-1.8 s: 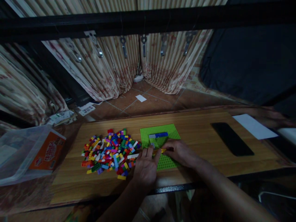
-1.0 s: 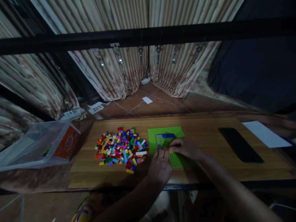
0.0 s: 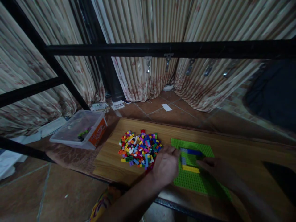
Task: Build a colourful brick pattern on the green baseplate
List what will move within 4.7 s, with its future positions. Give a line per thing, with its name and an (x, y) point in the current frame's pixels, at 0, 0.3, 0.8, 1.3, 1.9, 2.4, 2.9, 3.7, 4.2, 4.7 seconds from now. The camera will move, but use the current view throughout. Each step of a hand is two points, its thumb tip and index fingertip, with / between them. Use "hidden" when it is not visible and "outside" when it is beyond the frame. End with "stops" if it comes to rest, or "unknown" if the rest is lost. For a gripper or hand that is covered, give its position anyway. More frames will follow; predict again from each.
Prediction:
small dark green brick: hidden hidden hidden (178, 156) (201, 163) (203, 169) hidden hidden (203, 171) (203, 171)
left hand: (176, 160)/(180, 157) (141, 149)/(142, 148) (130, 160)/(129, 158) (180, 162)/(176, 161) (204, 172)/(201, 168) (190, 169)/(199, 164) (189, 174)/(201, 169) (200, 178)/(201, 172) (174, 154)/(183, 145) (142, 127)/(143, 123)
right hand: (196, 161)/(202, 171) (200, 159)/(199, 163) (201, 157)/(199, 161) (205, 161)/(199, 158) (207, 168)/(203, 165) (208, 170)/(203, 171) (207, 170)/(204, 174) (206, 171)/(200, 170) (230, 162)/(221, 157) (211, 157)/(206, 154)

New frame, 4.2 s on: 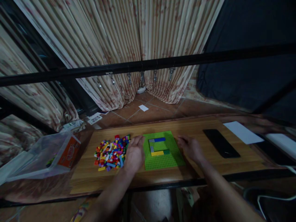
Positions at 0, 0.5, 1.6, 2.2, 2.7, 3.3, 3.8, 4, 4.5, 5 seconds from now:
blue brick: hidden hidden hidden hidden hidden (153, 141) (167, 146) stops
left hand: (140, 147)/(146, 138) (110, 134)/(111, 130) (92, 143)/(94, 139) (91, 145)/(95, 143) (94, 145)/(97, 143) (108, 140)/(111, 138) (157, 152)/(161, 144) (163, 153)/(166, 145) (161, 154)/(167, 147) (161, 155)/(167, 148)
right hand: (179, 139)/(176, 138) (167, 140)/(166, 139) (137, 155)/(139, 153) (123, 147)/(125, 145) (117, 147)/(118, 143) (155, 143)/(154, 139) (170, 149)/(166, 145) (170, 149)/(165, 144) (170, 144)/(165, 143) (168, 144)/(167, 146)

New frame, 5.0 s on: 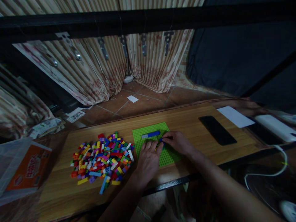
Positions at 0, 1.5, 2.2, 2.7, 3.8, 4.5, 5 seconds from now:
small red brick: hidden hidden hidden hidden (157, 124) (160, 137) (159, 135)
left hand: (156, 153)/(163, 144) (179, 160)/(167, 143) (182, 162)/(168, 142) (163, 199)/(160, 194) (148, 175)/(146, 179) (152, 164)/(151, 168) (151, 163)/(150, 168)
right hand: (163, 139)/(161, 141) (170, 126)/(170, 131) (166, 131)/(166, 132) (130, 143)/(130, 143) (157, 121)/(158, 121) (158, 138)/(159, 136) (158, 136)/(159, 134)

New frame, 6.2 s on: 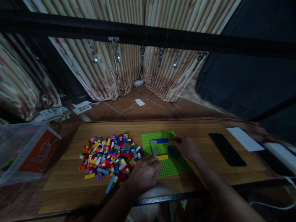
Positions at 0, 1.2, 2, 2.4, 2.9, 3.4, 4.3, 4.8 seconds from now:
left hand: (160, 167)/(159, 172) (157, 165)/(161, 164) (157, 166)/(163, 163) (158, 165)/(162, 163) (158, 165)/(162, 163) (157, 163)/(162, 158) (158, 162)/(159, 139) (159, 167)/(157, 138)
right hand: (172, 141)/(172, 141) (170, 142)/(170, 144) (175, 136)/(175, 142) (171, 142)/(174, 147) (170, 143)/(175, 148) (171, 140)/(176, 147) (173, 161)/(165, 139) (175, 152)/(172, 133)

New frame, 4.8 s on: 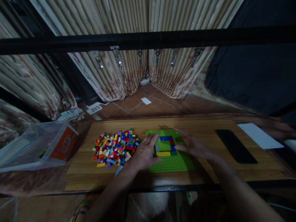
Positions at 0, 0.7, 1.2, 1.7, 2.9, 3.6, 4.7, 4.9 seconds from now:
small yellow brick: hidden hidden hidden hidden hidden (111, 145) (161, 142) (161, 142)
left hand: (161, 160)/(159, 134) (103, 129)/(99, 124) (89, 135)/(88, 129) (77, 135)/(79, 131) (74, 137)/(77, 133) (108, 139)/(112, 143) (156, 141)/(158, 135) (158, 140)/(159, 135)
right hand: (175, 147)/(173, 129) (153, 142)/(152, 128) (153, 139)/(151, 132) (118, 176)/(114, 175) (108, 144)/(108, 143) (111, 146)/(109, 147) (163, 143)/(161, 140) (162, 143)/(161, 139)

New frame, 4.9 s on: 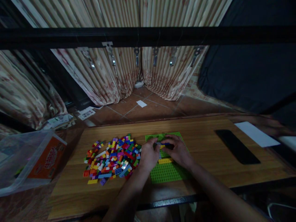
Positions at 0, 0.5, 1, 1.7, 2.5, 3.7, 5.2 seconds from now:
red brick: hidden hidden hidden hidden (136, 144) (168, 147) hidden
left hand: (159, 146)/(159, 139) (159, 146)/(160, 141) (159, 143)/(159, 135) (120, 151)/(127, 142) (134, 147)/(138, 144) (161, 155)/(164, 147) (162, 156)/(166, 149)
right hand: (164, 148)/(162, 144) (163, 145)/(162, 142) (162, 145)/(162, 143) (167, 140)/(165, 141) (164, 139)/(162, 138) (169, 147)/(167, 149) (168, 146)/(168, 149)

